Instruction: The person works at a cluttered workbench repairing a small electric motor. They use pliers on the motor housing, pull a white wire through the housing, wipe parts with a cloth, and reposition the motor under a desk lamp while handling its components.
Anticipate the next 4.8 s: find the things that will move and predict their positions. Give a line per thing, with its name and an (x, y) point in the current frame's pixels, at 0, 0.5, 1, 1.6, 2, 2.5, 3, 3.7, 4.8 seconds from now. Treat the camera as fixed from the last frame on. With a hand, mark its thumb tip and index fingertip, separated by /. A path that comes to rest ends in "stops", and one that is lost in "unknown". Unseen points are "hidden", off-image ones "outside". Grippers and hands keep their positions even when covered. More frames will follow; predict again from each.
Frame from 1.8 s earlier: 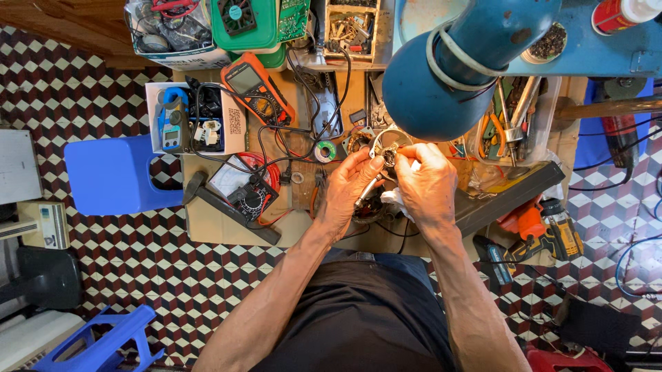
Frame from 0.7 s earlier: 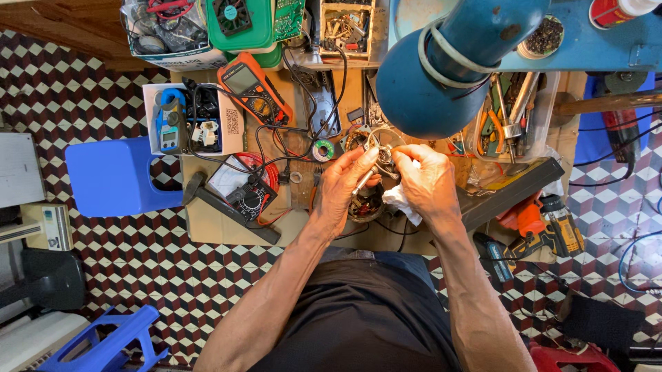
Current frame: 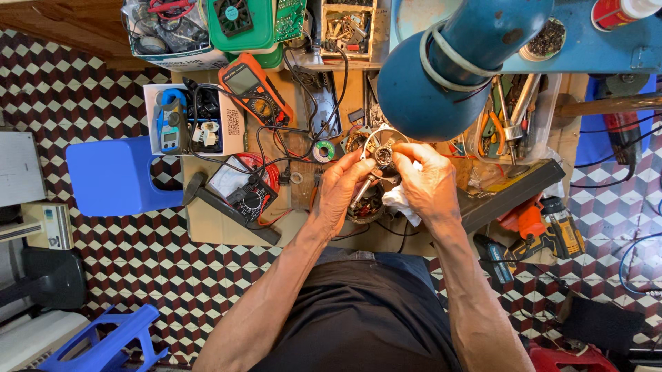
crumpled white cloth: (400, 203) (395, 200) (398, 197) (418, 205) (412, 206) stops
left hand: (368, 162)/(374, 152) (379, 170)/(372, 152) (373, 166)/(370, 154) (364, 161)/(373, 150) (365, 157)/(373, 148) (371, 153)/(378, 149) (372, 155)/(378, 157) (366, 157)/(374, 163) (364, 157)/(374, 154)
right hand: (396, 154)/(395, 145) (387, 158)/(396, 156) (395, 152)/(396, 151) (421, 147)/(415, 147) (406, 156)/(406, 148) (398, 159)/(401, 156) (394, 160)/(397, 158) (395, 155)/(396, 160) (402, 161)/(399, 158)

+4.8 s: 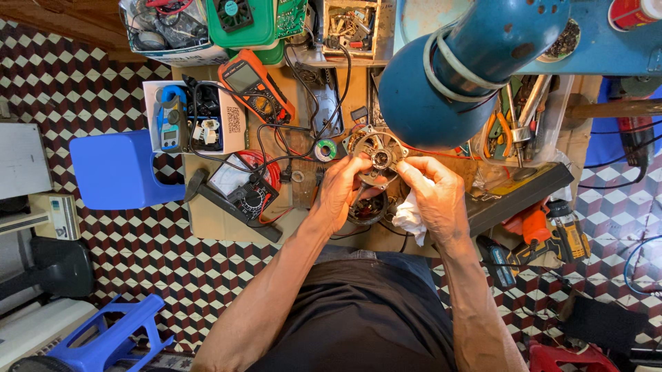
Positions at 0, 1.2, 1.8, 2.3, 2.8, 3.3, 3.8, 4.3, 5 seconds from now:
round metal motor end housing with pin: (380, 158) (385, 158) (389, 158) (388, 157) (389, 160) (384, 156) (383, 158) (380, 158) (338, 167)
crumpled white cloth: (410, 216) (415, 214) (419, 207) (417, 208) (414, 212) (413, 211) (413, 212) (413, 211) (395, 210)
left hand: (365, 161)/(375, 157) (366, 163)/(373, 158) (369, 152)/(380, 157) (368, 160)/(377, 151) (374, 171)/(374, 146) (365, 166)/(374, 148) (365, 167)/(374, 153) (361, 168)/(369, 151) (323, 182)/(325, 169)
right hand: (403, 167)/(400, 163) (413, 165)/(407, 160) (421, 155)/(409, 157) (416, 162)/(407, 159) (416, 166)/(407, 159) (411, 164)/(407, 156) (410, 166)/(404, 157) (411, 165)/(404, 162) (415, 198)/(414, 187)

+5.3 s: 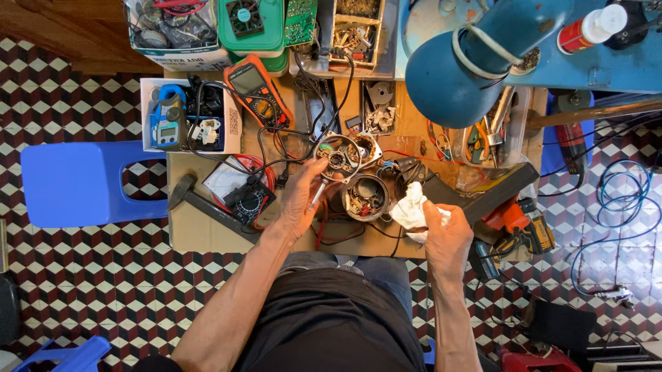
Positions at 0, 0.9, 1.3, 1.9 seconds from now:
round metal motor end housing with pin: (337, 159) (366, 170) (361, 156) (366, 155)
crumpled white cloth: (414, 212) (404, 114) stops
small red-handled pliers: (440, 141) hidden hidden (440, 155)
left hand: (322, 161)/(328, 160) (361, 197)/(349, 148) (357, 185)/(340, 132) (356, 163)/(357, 152)
right hand: (429, 204)/(428, 207) (432, 117)/(438, 106) (420, 83)/(427, 76) (440, 126)/(436, 127)

